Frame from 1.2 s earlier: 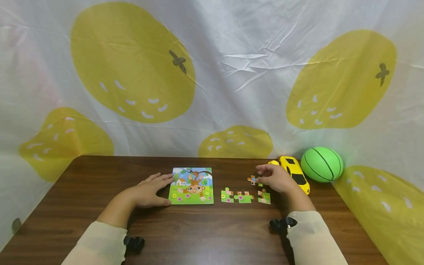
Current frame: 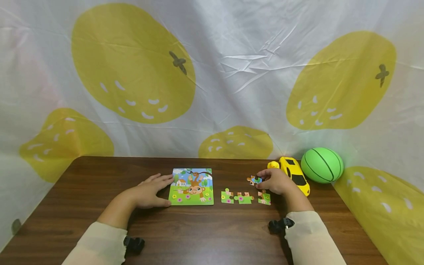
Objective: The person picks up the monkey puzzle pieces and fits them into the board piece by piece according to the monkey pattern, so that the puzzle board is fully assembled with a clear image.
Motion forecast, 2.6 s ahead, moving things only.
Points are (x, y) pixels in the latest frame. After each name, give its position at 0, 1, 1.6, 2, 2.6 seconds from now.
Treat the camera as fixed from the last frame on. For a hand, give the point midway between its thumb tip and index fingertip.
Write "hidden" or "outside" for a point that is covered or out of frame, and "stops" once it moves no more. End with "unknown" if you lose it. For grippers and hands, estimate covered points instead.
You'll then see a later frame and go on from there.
blue and orange puzzle piece: (255, 180) (225, 176) (205, 178) (203, 182) (204, 184)
right hand: (256, 179) (228, 175) (210, 176) (206, 180) (205, 183)

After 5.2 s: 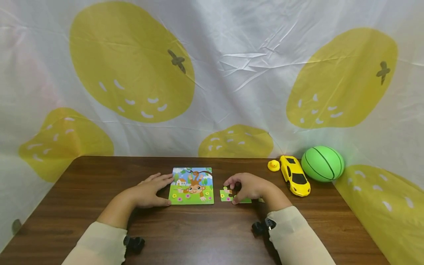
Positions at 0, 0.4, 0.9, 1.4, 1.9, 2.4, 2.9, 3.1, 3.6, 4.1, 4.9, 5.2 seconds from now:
green corner puzzle piece with two flowers: (226, 195) (226, 195) (223, 189) (200, 188) (179, 193) (178, 193) (178, 194) (178, 194) (176, 197) stops
right hand: (230, 192) (229, 192) (226, 186) (204, 184) (188, 189) (185, 190) (184, 191) (184, 191) (184, 191) (191, 183) (238, 182) (244, 186)

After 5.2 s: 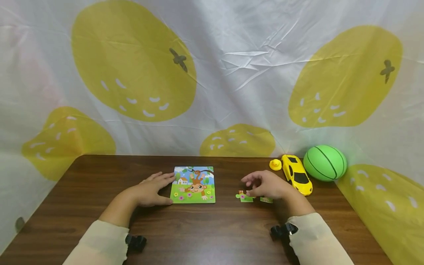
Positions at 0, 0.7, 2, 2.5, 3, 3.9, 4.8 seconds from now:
green edge puzzle piece with pink flower: (246, 197) (246, 196) (220, 186) (201, 187) (194, 192) stops
right hand: (245, 185) (248, 193) (223, 184) (205, 185) (199, 190) stops

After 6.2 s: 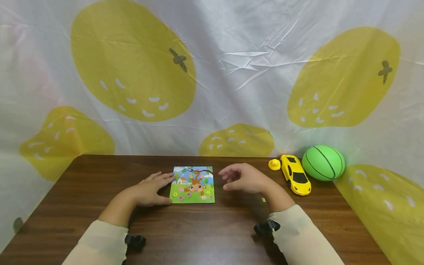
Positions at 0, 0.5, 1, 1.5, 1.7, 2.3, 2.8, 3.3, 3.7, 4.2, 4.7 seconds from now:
green corner puzzle piece with monkey hand: hidden (268, 198) (266, 195) (267, 196) (266, 195) (254, 189) (228, 186) (207, 191) (204, 191) (207, 192) (206, 195)

